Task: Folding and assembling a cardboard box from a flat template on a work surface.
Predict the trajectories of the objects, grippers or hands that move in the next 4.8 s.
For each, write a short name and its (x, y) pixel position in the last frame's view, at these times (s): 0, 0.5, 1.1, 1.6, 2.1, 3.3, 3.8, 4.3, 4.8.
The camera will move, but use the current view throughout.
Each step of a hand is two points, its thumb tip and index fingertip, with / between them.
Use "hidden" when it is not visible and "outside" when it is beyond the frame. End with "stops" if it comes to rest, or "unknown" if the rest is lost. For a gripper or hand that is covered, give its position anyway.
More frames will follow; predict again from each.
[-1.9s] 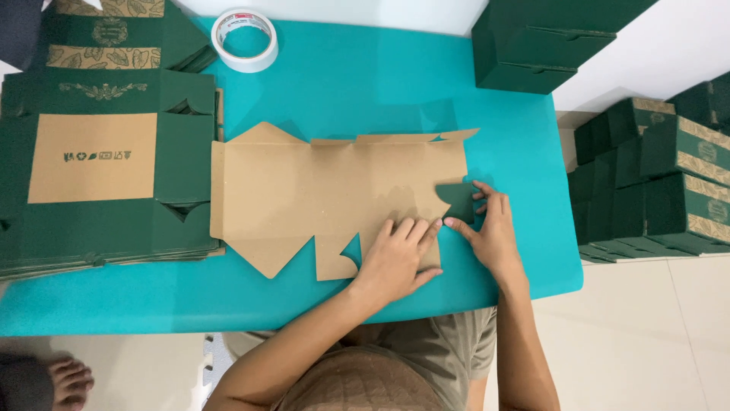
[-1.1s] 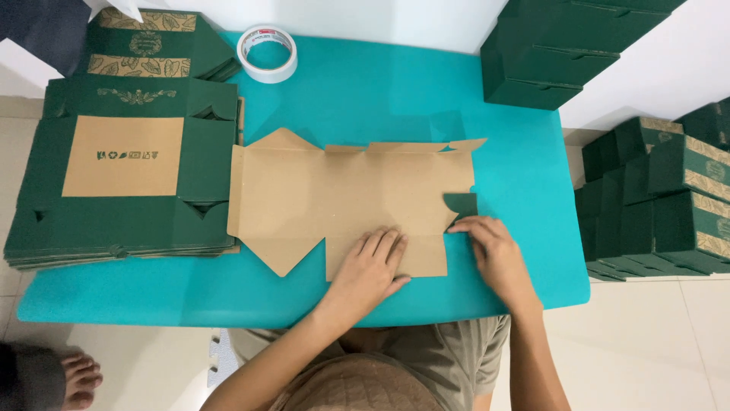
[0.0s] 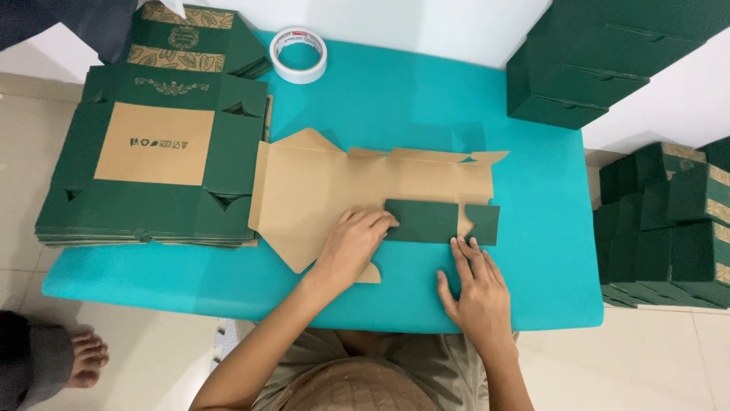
left hand: (384, 230)/(396, 223) (376, 257)/(386, 235) (330, 269)/(335, 239) (340, 268)/(340, 237) (353, 233)/(332, 220) (279, 256)/(287, 235) (288, 223)/(269, 222) (327, 260)/(329, 230) (322, 269)/(294, 228)
right hand: (441, 272)/(454, 241) (423, 274)/(430, 243) (406, 272)/(402, 245) (401, 266)/(395, 241) (384, 269)/(376, 240) (358, 268)/(347, 243) (356, 267)/(338, 240) (359, 257)/(339, 232) (363, 260)/(339, 237)

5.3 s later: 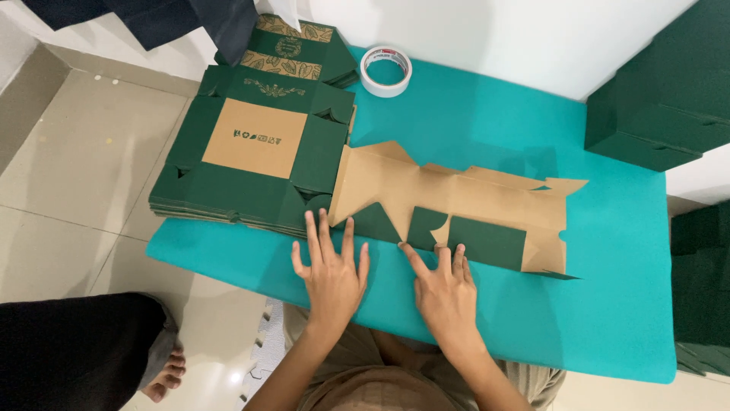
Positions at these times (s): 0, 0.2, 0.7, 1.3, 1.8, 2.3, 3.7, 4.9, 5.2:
green and tan cardboard box: (451, 209) (454, 208) (426, 210) (425, 205) (424, 204) (420, 203) (417, 206) (437, 204) (443, 205)
left hand: (365, 243)/(349, 219) (359, 240)/(343, 211) (370, 241)/(368, 221) (456, 265)/(459, 241) (471, 251)/(464, 252) (468, 251)/(466, 258) (397, 252)/(394, 239) (449, 262)/(447, 260) (449, 250)/(457, 252)
right hand: (426, 269)/(406, 244) (427, 271)/(407, 244) (404, 279)/(390, 250) (533, 275)/(535, 268) (511, 263)/(527, 274) (511, 265)/(506, 256) (495, 262)/(491, 262) (488, 264)/(484, 270) (487, 263)/(482, 268)

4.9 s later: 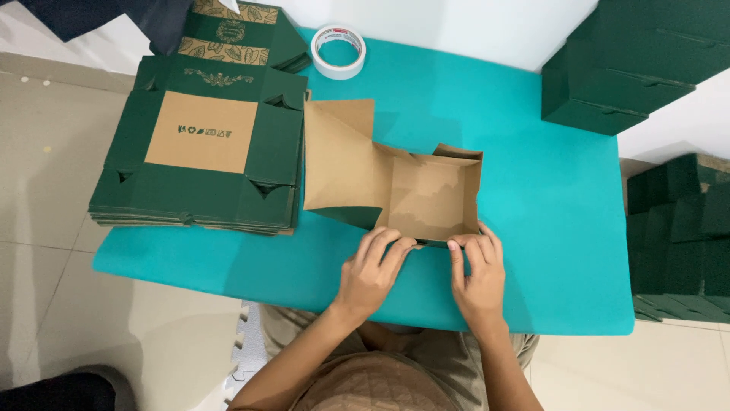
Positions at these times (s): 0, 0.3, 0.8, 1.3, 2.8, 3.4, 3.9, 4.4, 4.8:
green and tan cardboard box: (397, 185) (402, 185) (419, 186) (439, 192) (460, 189) (456, 194) (458, 196) (466, 199) (462, 200)
left hand: (413, 243)/(411, 241) (410, 230)/(418, 231) (421, 239)/(438, 229) (417, 249)/(436, 229) (397, 249)/(384, 228) (395, 244)/(384, 234) (396, 245)/(384, 236) (391, 256)/(391, 246) (379, 251)/(391, 257)
right hand: (452, 240)/(449, 247) (451, 240)/(448, 245) (451, 239)/(448, 244) (453, 243)/(449, 242) (444, 254)/(465, 223) (472, 247)/(476, 244) (484, 266)/(485, 260) (466, 266)/(466, 260) (458, 261)/(464, 259)

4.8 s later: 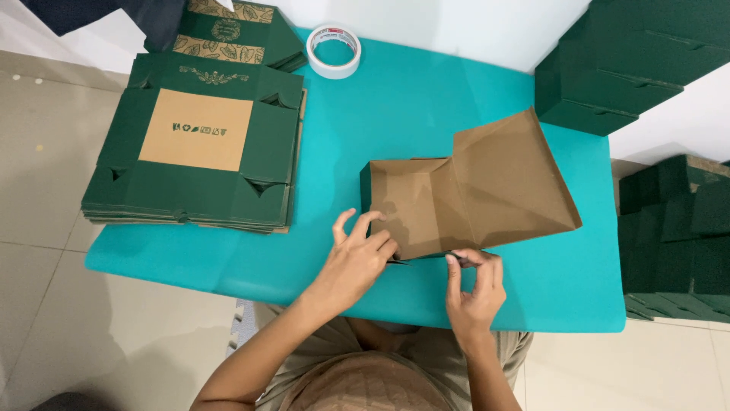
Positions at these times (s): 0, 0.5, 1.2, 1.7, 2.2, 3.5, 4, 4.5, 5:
green and tan cardboard box: (456, 196) (455, 199) (446, 200) (442, 199) (440, 197) (442, 198) (442, 195) (421, 216) (421, 218)
left hand: (374, 248)/(385, 254) (377, 246)/(387, 254) (389, 258)/(391, 248) (396, 277)/(397, 266) (389, 274)/(382, 271) (400, 257)/(405, 261) (352, 215)/(359, 194) (364, 239)/(358, 195) (320, 219)/(306, 174)
right hand: (452, 257)/(458, 254) (459, 257)/(437, 252) (437, 252)/(423, 252) (422, 254)/(427, 258) (420, 255)/(426, 261) (422, 260)/(424, 266) (463, 249)/(455, 250) (461, 240)/(445, 241) (544, 261)/(544, 227)

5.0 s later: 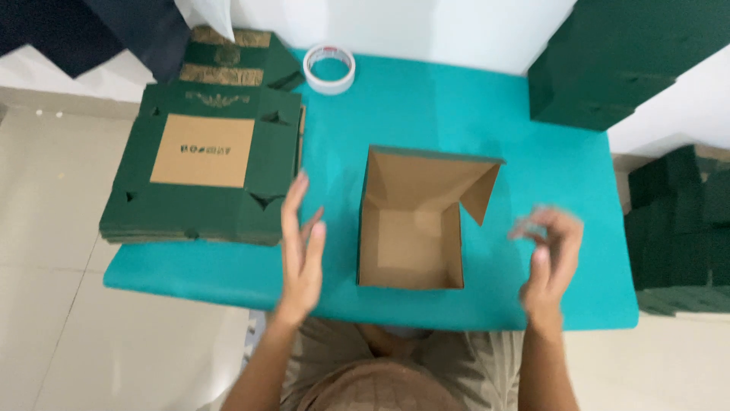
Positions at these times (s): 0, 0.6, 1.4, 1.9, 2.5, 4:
green and tan cardboard box: (417, 217) (420, 213) (423, 224) (419, 234) stops
left hand: (319, 223)/(304, 181) (352, 191)/(370, 148) (355, 200)/(374, 165) (348, 239)/(368, 214) (360, 264)/(361, 228) (384, 271)/(375, 229)
right hand: (543, 253)/(543, 219) (503, 197)/(489, 151) (455, 198)/(504, 185) (499, 252)/(470, 234) (485, 262)/(462, 243) (460, 283)/(446, 252)

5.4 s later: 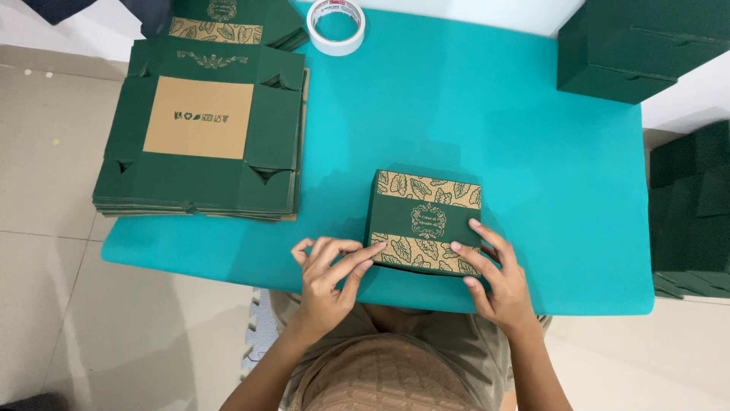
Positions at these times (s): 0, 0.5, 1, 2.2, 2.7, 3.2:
green and tan cardboard box: (425, 223) (424, 225) (430, 223) (426, 221) (541, 180) outside
left hand: (368, 255)/(386, 244) (372, 263)/(381, 253) (418, 214)/(422, 171) (365, 291)/(364, 240) (481, 256)/(473, 192) (665, 114)/(693, 42)
right hand: (467, 277)/(451, 247) (471, 279)/(448, 248) (440, 213)/(465, 168) (458, 298)/(481, 258) (559, 261)/(588, 226) outside

